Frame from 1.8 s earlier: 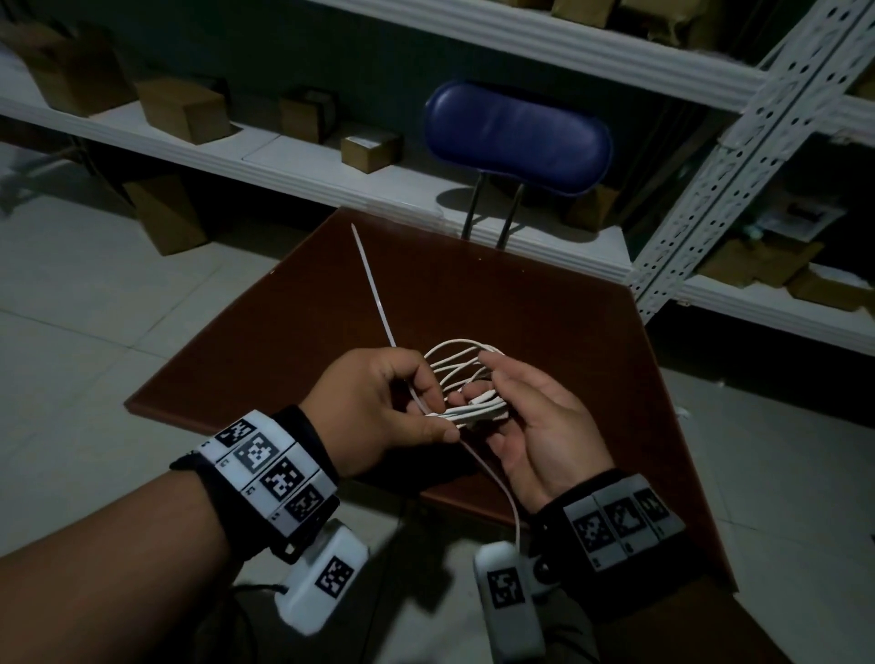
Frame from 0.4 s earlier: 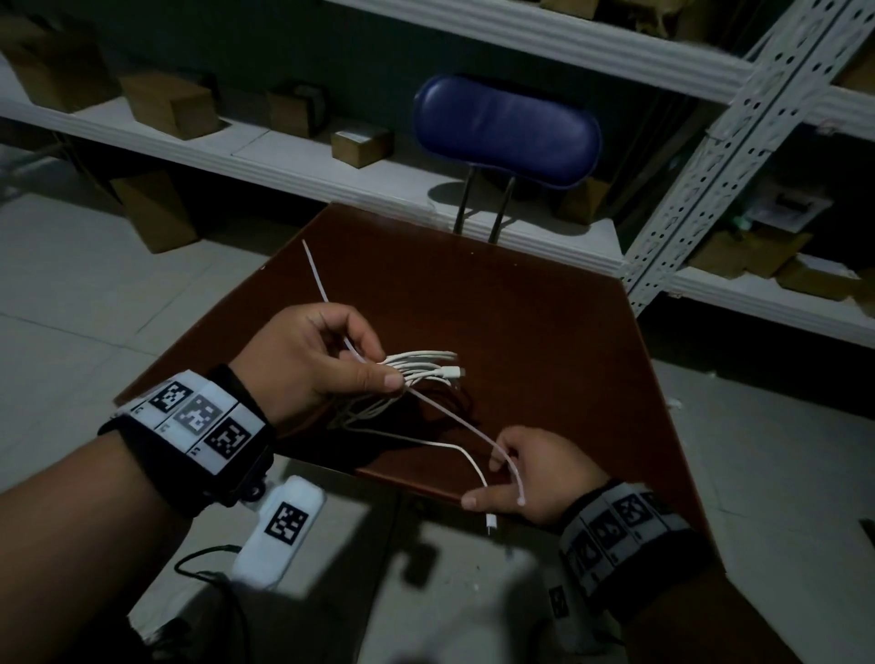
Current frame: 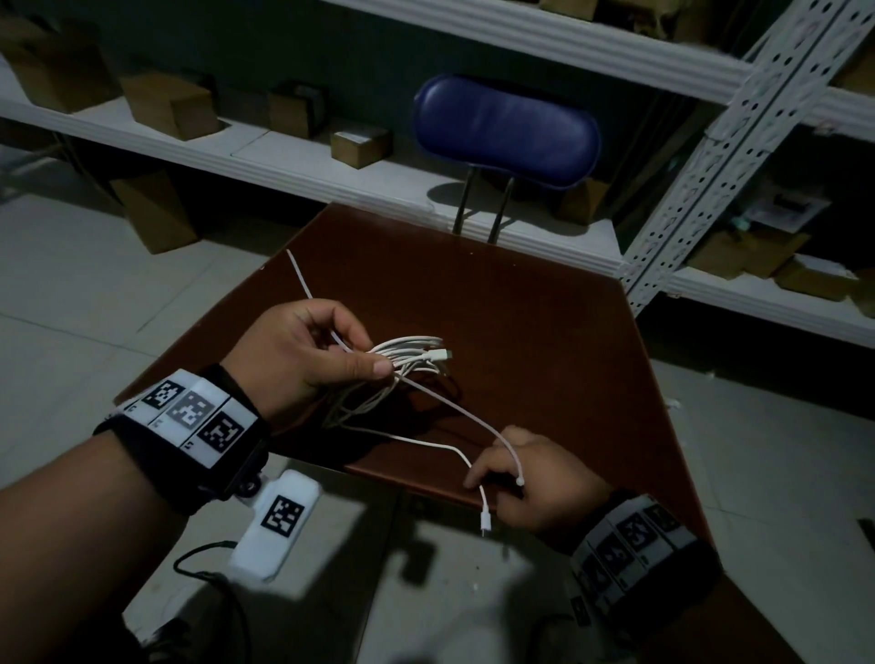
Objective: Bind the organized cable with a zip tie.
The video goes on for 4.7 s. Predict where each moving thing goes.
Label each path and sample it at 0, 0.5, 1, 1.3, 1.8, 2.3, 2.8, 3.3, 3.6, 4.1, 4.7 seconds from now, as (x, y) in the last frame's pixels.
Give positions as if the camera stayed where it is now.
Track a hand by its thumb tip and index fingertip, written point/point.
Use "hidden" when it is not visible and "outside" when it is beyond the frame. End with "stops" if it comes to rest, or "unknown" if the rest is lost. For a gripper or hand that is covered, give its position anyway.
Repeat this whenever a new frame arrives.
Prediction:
white coiled charging cable: (394, 376) (386, 378) (410, 411) (406, 419) (395, 442) (407, 469) (417, 471) (419, 489) (404, 488) (419, 490) (418, 486)
long white zip tie: (386, 371) (405, 362) (434, 410) (426, 421) (420, 443) (431, 424) (423, 422) (424, 437) (420, 430) (414, 422) (407, 416)
left hand: (398, 368)/(370, 350) (388, 352)/(361, 336) (414, 396)/(392, 375) (413, 405)/(393, 382) (406, 419)/(392, 392) (410, 394)/(401, 376) (404, 396)/(401, 388) (419, 415)/(409, 399) (421, 408)/(409, 392) (415, 450)/(418, 408) (412, 401)/(411, 403)
right hand: (492, 498)/(459, 483) (502, 414)/(501, 428) (484, 384)/(483, 383) (478, 401)/(484, 398) (450, 436)/(460, 428) (451, 416)/(441, 388) (452, 414)/(442, 390) (441, 427)/(438, 412) (421, 451)/(431, 405) (444, 424)/(451, 410) (452, 401)/(448, 398)

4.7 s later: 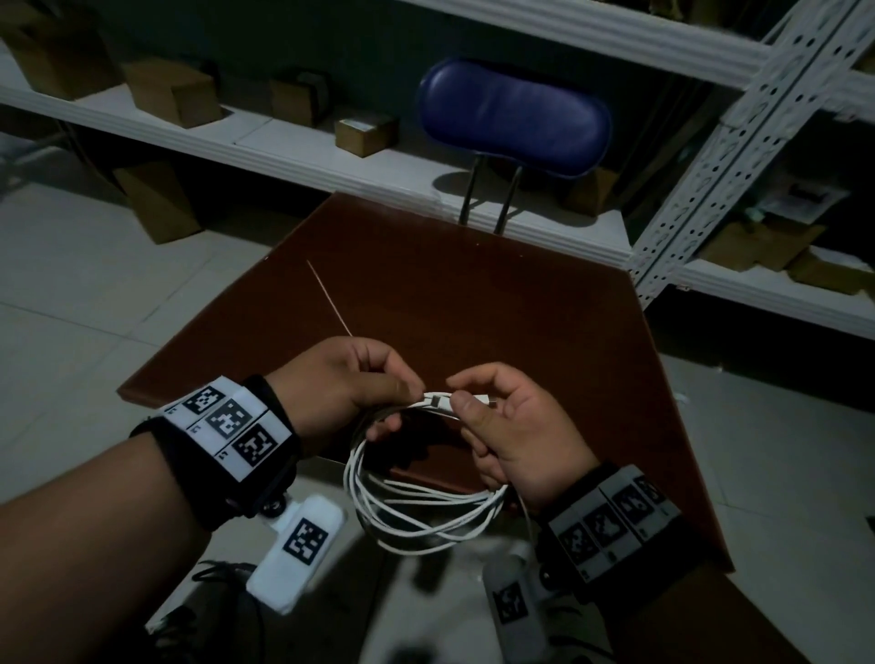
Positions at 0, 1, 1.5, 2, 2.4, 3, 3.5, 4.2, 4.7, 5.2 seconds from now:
white coiled charging cable: (424, 479) (429, 484) (428, 481) (425, 486) (425, 511) (429, 525) (419, 514) (417, 502) (432, 472) (435, 487)
long white zip tie: (413, 408) (417, 404) (416, 407) (432, 398) (455, 406) (463, 416) (426, 387) (430, 389) (382, 347) (414, 384)
left hand: (417, 393)/(417, 395) (435, 391)/(435, 391) (421, 378)/(429, 389) (412, 376)/(432, 336) (438, 462)/(460, 412) (474, 469)/(475, 451) (436, 375)/(432, 381) (423, 370)/(430, 358) (356, 313)/(353, 301) (401, 406)/(429, 369)
right hand: (459, 394)/(454, 390) (463, 389)/(467, 399) (452, 420)/(469, 413) (439, 438)/(462, 424) (455, 421)/(472, 413) (457, 415)/(469, 412) (435, 421)/(454, 422) (441, 417)/(460, 417) (464, 402)/(481, 406) (459, 413)/(479, 409)

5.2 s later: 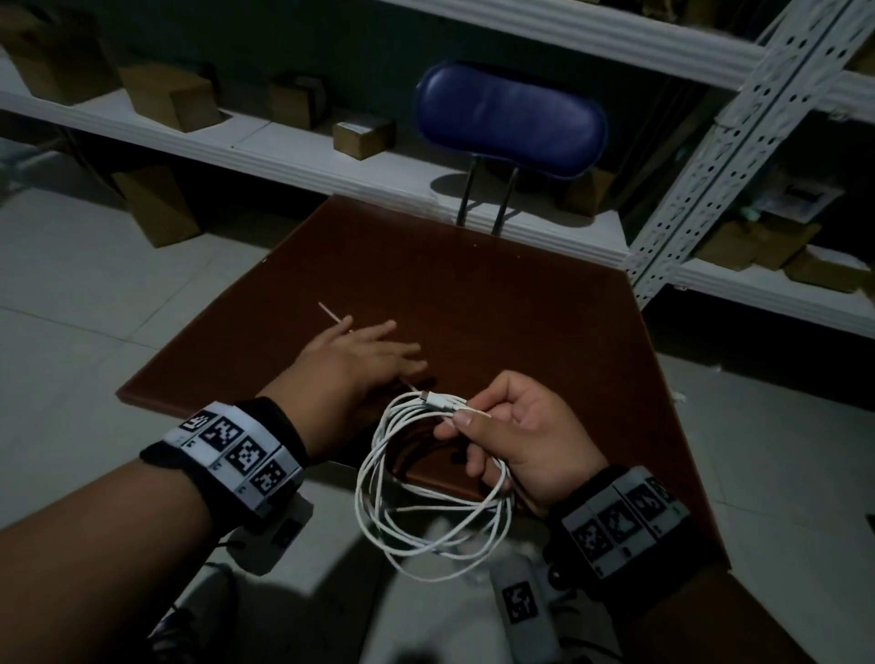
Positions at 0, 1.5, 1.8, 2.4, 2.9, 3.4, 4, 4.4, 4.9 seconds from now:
white coiled charging cable: (432, 486) (449, 418) (448, 419) (515, 402) (490, 436) (457, 450) (434, 503) (422, 504) (421, 505)
long white zip tie: (410, 385) (442, 373) (450, 390) (494, 395) (428, 434) (401, 433) (379, 536) (374, 543) (373, 545)
left hand: (398, 407)/(426, 369) (433, 375)/(455, 387) (441, 391)/(459, 406) (410, 425)/(424, 421) (400, 351)/(415, 341) (333, 259)/(379, 307) (432, 376)/(431, 399) (424, 371)/(428, 395) (425, 375)/(429, 396)
right hand: (455, 413)/(475, 409) (474, 369)/(488, 355) (491, 353)/(477, 342) (582, 335)/(560, 362) (531, 358)/(526, 394) (485, 379)/(507, 421) (445, 391)/(447, 420) (435, 394)/(432, 426) (432, 395)/(436, 429)

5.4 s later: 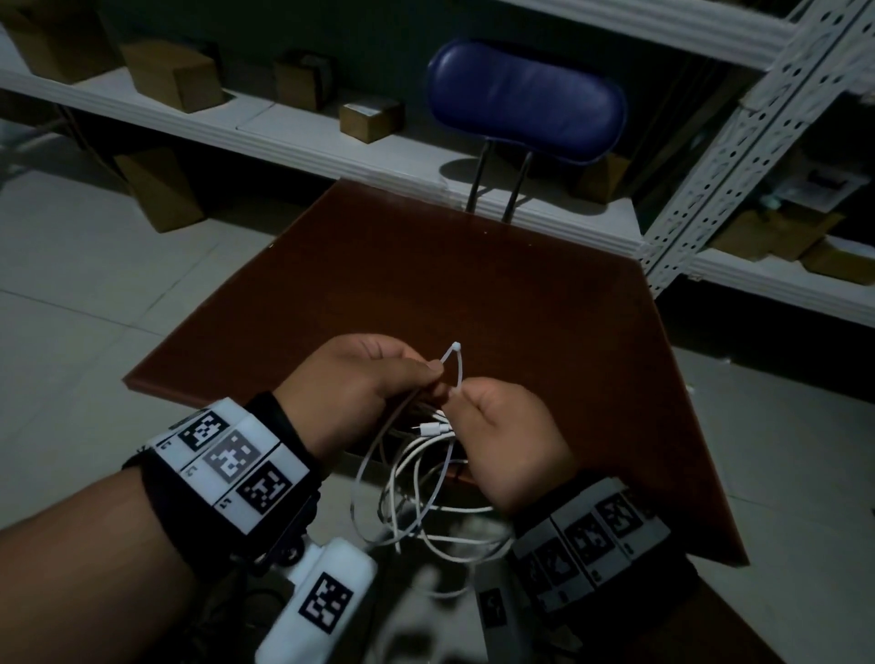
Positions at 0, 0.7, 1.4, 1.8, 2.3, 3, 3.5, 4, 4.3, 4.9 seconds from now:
white coiled charging cable: (437, 500) (438, 499) (435, 488) (432, 485) (433, 487) (434, 481) (440, 465) (443, 473) (443, 485) (435, 482)
long white zip tie: (383, 541) (392, 534) (420, 467) (425, 461) (442, 476) (437, 465) (431, 465) (446, 460) (453, 459) (439, 413)
left hand: (440, 366)/(444, 392) (445, 369)/(447, 361) (441, 357)/(435, 358) (435, 358)/(427, 356) (442, 373)/(436, 370) (431, 362)/(424, 367) (431, 371)/(427, 376) (431, 373)/(428, 383) (428, 360)/(424, 374) (430, 348)/(428, 353)
right hand: (442, 386)/(453, 430) (433, 398)/(457, 428) (443, 378)/(416, 362) (455, 403)/(436, 357) (418, 399)/(408, 377) (411, 414)/(414, 395) (430, 397)/(432, 379) (430, 399)/(423, 386) (431, 402)/(425, 406) (429, 403)/(421, 409)

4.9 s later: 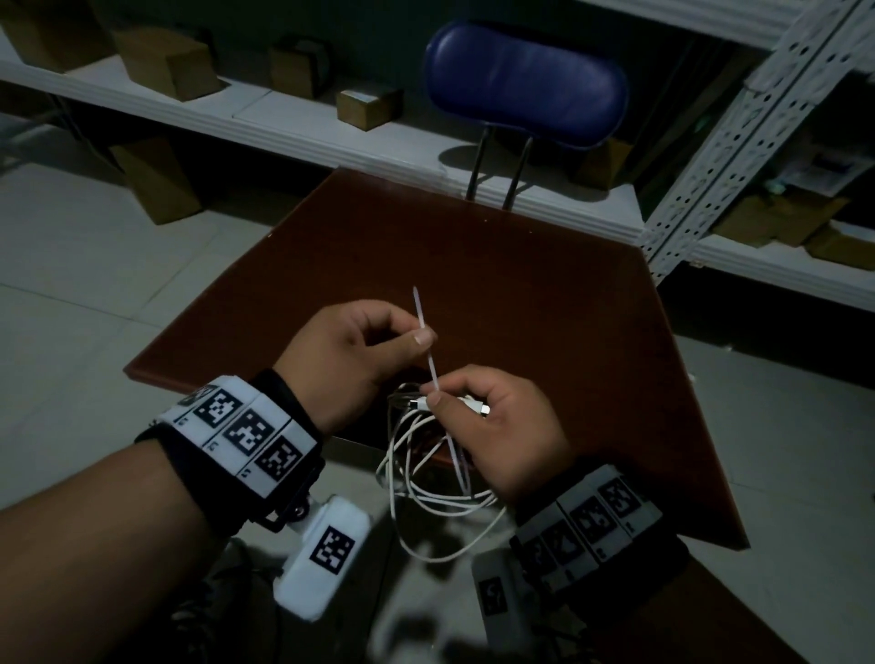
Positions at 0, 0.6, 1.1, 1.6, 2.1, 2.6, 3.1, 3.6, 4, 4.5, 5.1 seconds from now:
white coiled charging cable: (437, 468) (436, 491) (453, 448) (462, 410) (481, 403) (451, 428) (412, 534) (411, 486) (457, 406) (434, 491) (418, 540)
long white zip tie: (440, 400) (413, 375) (499, 342) (539, 318) (563, 318) (512, 306) (403, 290) (476, 281) (547, 310) (462, 324) (418, 304)
left hand: (431, 334)/(429, 339) (372, 256)/(376, 260) (456, 435)/(455, 387) (443, 355)/(431, 364) (444, 353)/(436, 365) (442, 313)/(436, 359) (412, 297)/(417, 304) (408, 300)/(408, 343) (431, 373)/(417, 384) (440, 334)/(443, 353) (419, 344)/(433, 356)
right hand: (431, 390)/(422, 395) (419, 427)/(412, 439) (489, 349)/(466, 355) (520, 329)/(502, 326) (543, 321)/(535, 320) (498, 345)/(486, 354) (412, 430)/(396, 441) (440, 394)/(424, 393) (511, 327)/(497, 324) (457, 384)/(444, 392) (417, 423)/(400, 434)

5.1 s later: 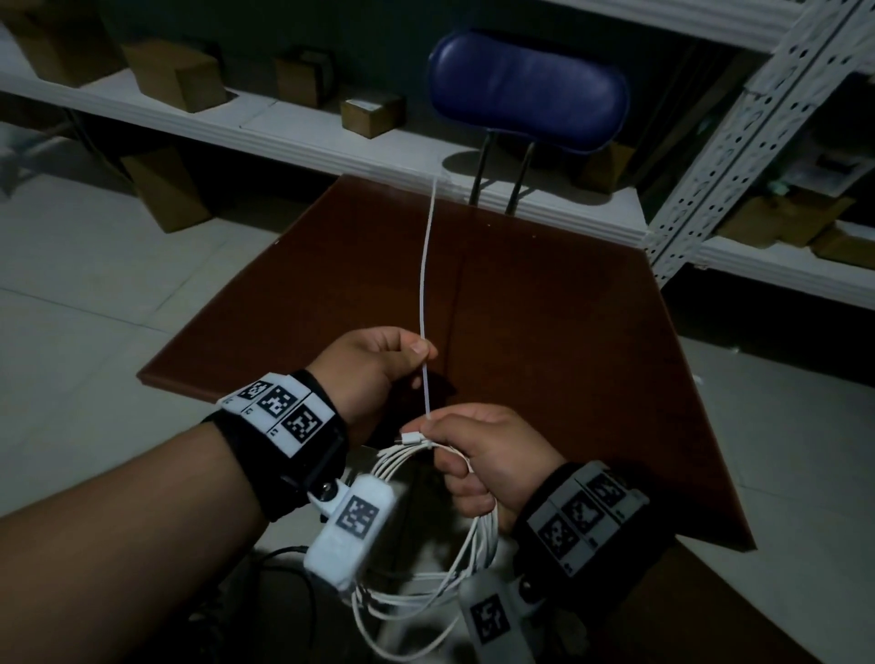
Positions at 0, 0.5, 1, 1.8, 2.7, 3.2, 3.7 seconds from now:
white coiled charging cable: (424, 541) (433, 484) (471, 398) (463, 395) (442, 370) (440, 373) (437, 360)
long white zip tie: (422, 308) (380, 322) (442, 307) (592, 350) (597, 364) (599, 368) (593, 358)
left hand: (424, 348)/(438, 359) (382, 309)/(394, 317) (395, 318)/(405, 329) (423, 325)/(431, 346) (390, 342)/(393, 322) (432, 415)/(439, 393) (423, 419)/(431, 395)
right hand: (422, 425)/(405, 436) (446, 391)/(428, 398) (526, 328)/(524, 340) (515, 348)/(525, 363) (507, 369)/(501, 363) (503, 363)/(497, 357) (493, 366)/(483, 373)

